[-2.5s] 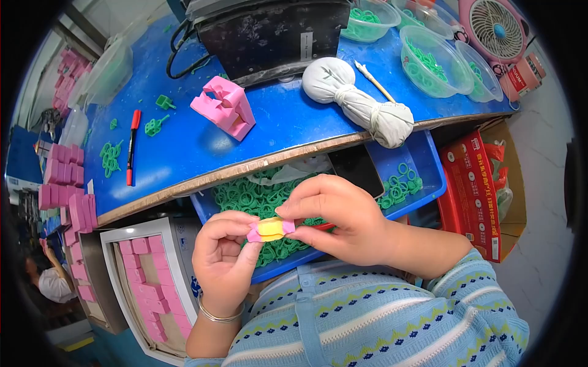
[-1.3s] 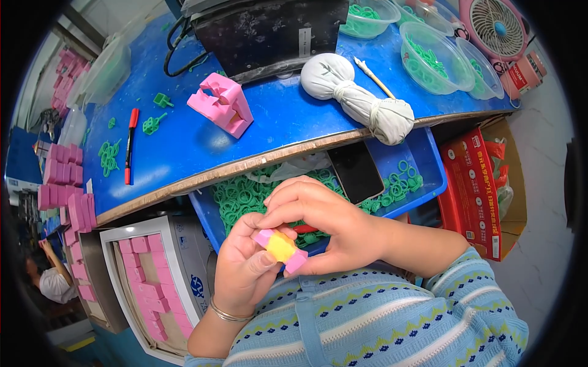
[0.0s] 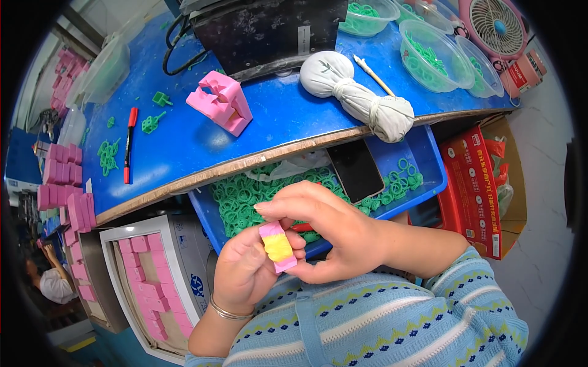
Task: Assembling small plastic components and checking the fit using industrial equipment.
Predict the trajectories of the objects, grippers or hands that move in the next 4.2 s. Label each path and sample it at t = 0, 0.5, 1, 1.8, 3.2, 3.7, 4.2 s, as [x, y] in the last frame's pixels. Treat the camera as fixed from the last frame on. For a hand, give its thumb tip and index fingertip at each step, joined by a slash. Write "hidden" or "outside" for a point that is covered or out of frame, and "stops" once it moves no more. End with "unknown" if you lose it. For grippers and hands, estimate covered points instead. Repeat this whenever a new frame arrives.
small pink and yellow mold core: [277, 247] [278, 247] [276, 251] [280, 106] [287, 104] stops
pink silicone mold block: [220, 103] [220, 103] [220, 103] [220, 103] [225, 150] [231, 150] [236, 153]
white cloth powder bag: [356, 95] [356, 95] [356, 95] [356, 95] [356, 95] [329, 122] [241, 127]
left hand: [252, 249]/[286, 224] [254, 252]/[290, 229] [270, 265]/[278, 226] [232, 142]/[179, 100] [270, 204]/[181, 118] [266, 192]/[182, 116] [280, 187]/[165, 112]
right hand: [290, 265]/[259, 208] [286, 262]/[262, 214] [289, 261]/[265, 224] [287, 123]/[297, 90] [292, 221]/[272, 188] [356, 162]/[339, 131] [259, 157]/[243, 138]

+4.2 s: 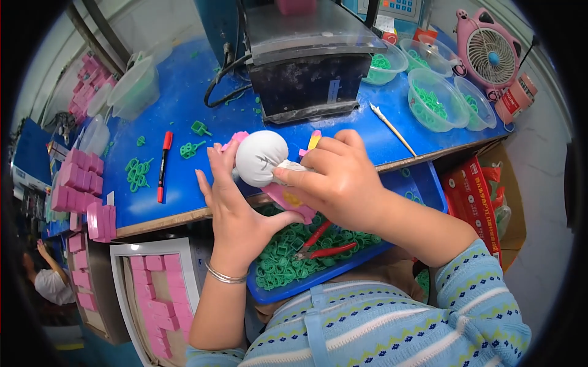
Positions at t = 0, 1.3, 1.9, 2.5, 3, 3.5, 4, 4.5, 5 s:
pink silicone mold block: [274, 186] [270, 154] [259, 187] [243, 238] [272, 247] [281, 256] [229, 243] [236, 243] [250, 248]
white cloth powder bag: [280, 165] [379, 145] [353, 154] [353, 154] [370, 142] [299, 245] [347, 206] [387, 131] [391, 133]
left hand: [305, 217]/[215, 145] [261, 172]/[235, 123] [245, 188]/[232, 155] [158, 206]/[219, 196] [229, 199]/[275, 211] [222, 205]/[262, 194] [162, 207]/[206, 200] [175, 209]/[214, 190] [185, 213]/[235, 195]
right hand: [294, 190]/[284, 175] [389, 166]/[395, 143] [295, 233]/[294, 219] [299, 280]/[305, 271] [374, 162]/[385, 139] [333, 262]/[333, 232] [369, 246]/[364, 211] [389, 155]/[397, 138] [320, 165]/[309, 114]

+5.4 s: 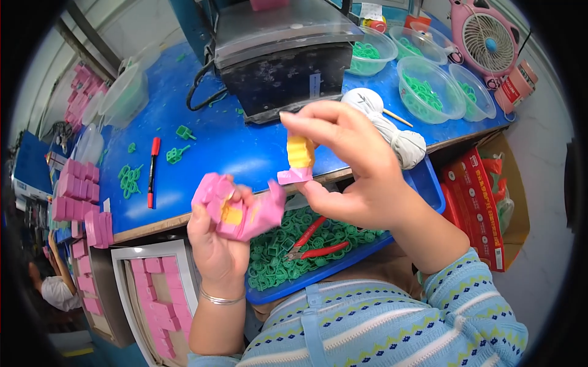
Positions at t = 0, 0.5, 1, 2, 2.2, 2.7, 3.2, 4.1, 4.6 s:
small pink and yellow mold core: [299, 156] [256, 141] [244, 172] hidden hidden hidden hidden hidden hidden
pink silicone mold block: [237, 209] [240, 172] [229, 176] [241, 154] [248, 182] [263, 204] [274, 230] [277, 223] [282, 226]
left hand: [184, 204]/[219, 173] [227, 176]/[225, 148] [201, 184]/[212, 149] [245, 193]/[215, 143] [261, 209]/[229, 160] [267, 225]/[235, 191] [286, 254]/[252, 197] [291, 243]/[254, 206] [305, 266]/[264, 207]
right hand: [303, 181]/[285, 122] [256, 166]/[252, 116] [257, 191]/[249, 159] [269, 183]/[253, 159] [265, 202]/[259, 173] [272, 223]/[289, 183] [291, 249]/[281, 207] [285, 244]/[298, 214] [294, 222]/[274, 200]

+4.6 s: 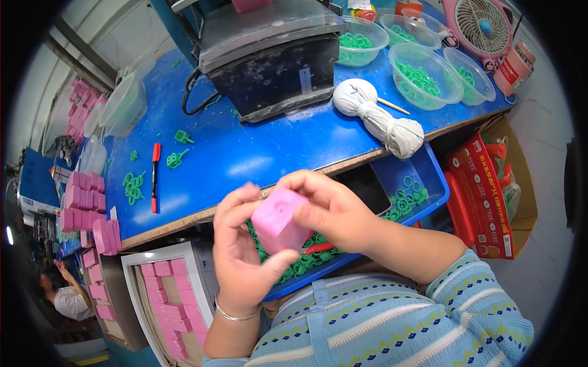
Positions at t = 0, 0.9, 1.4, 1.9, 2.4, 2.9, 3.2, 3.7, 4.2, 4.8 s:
pink silicone mold block: [280, 221] [285, 214] [216, 196] [220, 189] [236, 191] [262, 193] [290, 226] [283, 214] [268, 26] outside
clear acrylic plate: [268, 31] [268, 31] [268, 31] [277, 58] [296, 211] [298, 214] [296, 218] [292, 218] [313, 118] [274, 22]
pink silicone mold block: [252, 5] [252, 5] [252, 5] [258, 8] [263, 168] [225, 143] [225, 143] [225, 143] [225, 152] [225, 158]
left hand: [306, 259]/[262, 203] [285, 237]/[238, 214] [237, 211]/[189, 189] [237, 209]/[203, 166] [282, 206]/[208, 120] [290, 225]/[238, 195] [313, 257]/[302, 252] [307, 250]/[286, 233] [226, 164]/[221, 156] [232, 161]/[203, 139]
right hand: [291, 216]/[272, 195] [281, 231]/[265, 199] [291, 158]/[276, 126] [326, 71]/[289, 101] [341, 241]/[298, 207] [341, 265]/[301, 229] [336, 265]/[323, 267] [339, 266]/[316, 257] [398, 174]/[310, 120] [322, 20]/[297, 35]

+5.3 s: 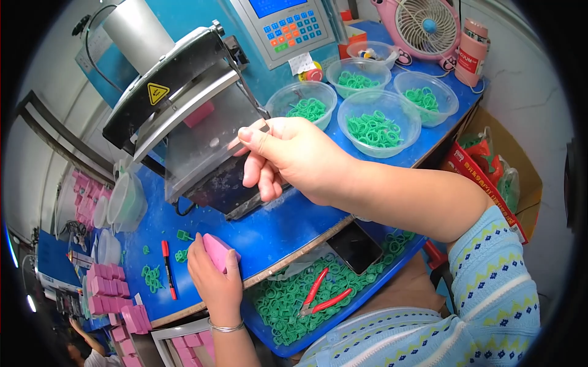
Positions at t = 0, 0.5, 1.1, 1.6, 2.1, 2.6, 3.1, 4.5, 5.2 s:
clear acrylic plate: [211, 144] [216, 152] [211, 158] [214, 158] [217, 142] [234, 105] [244, 108] [220, 151] [220, 151]
pink silicone mold block: [220, 252] [219, 252] [218, 252] [215, 254] [189, 325] [183, 366] [192, 363] hidden hidden
pink silicone mold block: hidden hidden hidden hidden outside outside outside [250, 263] [238, 270]
left hand: [232, 252]/[197, 237] [234, 251]/[198, 237] [233, 251]/[193, 236] [237, 259]/[180, 237] [200, 348]/[181, 302] [184, 361]/[177, 364] outside/[197, 366] [278, 271]/[241, 246] [246, 275]/[222, 254]
right hand: [241, 130]/[237, 154] [251, 139]/[249, 171] [242, 124]/[261, 160] [239, 117]/[262, 149] [257, 101]/[284, 131] [294, 81]/[310, 104] [305, 79]/[313, 102] [258, 287]/[249, 248] [273, 271]/[252, 250]

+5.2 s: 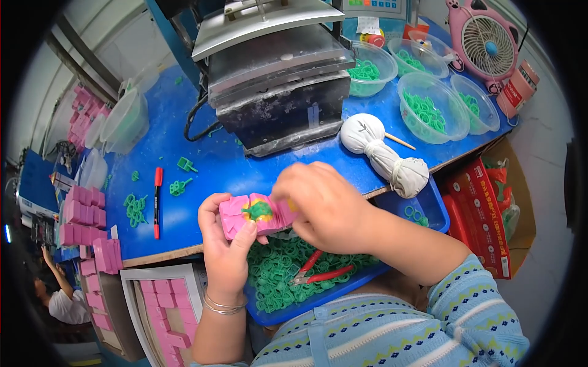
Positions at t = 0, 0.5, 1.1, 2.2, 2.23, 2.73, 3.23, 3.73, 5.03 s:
pink silicone mold block: [253, 216] [250, 216] [245, 191] [245, 183] stops
pink and yellow mold core with green ring: [260, 212] [265, 214] [327, 169] [303, 271] [302, 271] [293, 271] [289, 282] [291, 286] [296, 286]
left hand: [254, 224]/[229, 194] [243, 228]/[228, 194] [266, 210]/[222, 179] [294, 290]/[280, 271] [294, 290]/[279, 272] [295, 287]/[282, 262] [299, 284]/[289, 267] [313, 295]/[303, 273] [311, 296]/[298, 269]
right hand: [289, 225]/[275, 195] [278, 235]/[268, 195] [365, 167]/[292, 155] [310, 259]/[312, 247] [309, 260]/[312, 247] [299, 268]/[303, 254] [297, 273]/[308, 268] [305, 284]/[312, 272] [313, 290]/[312, 273]

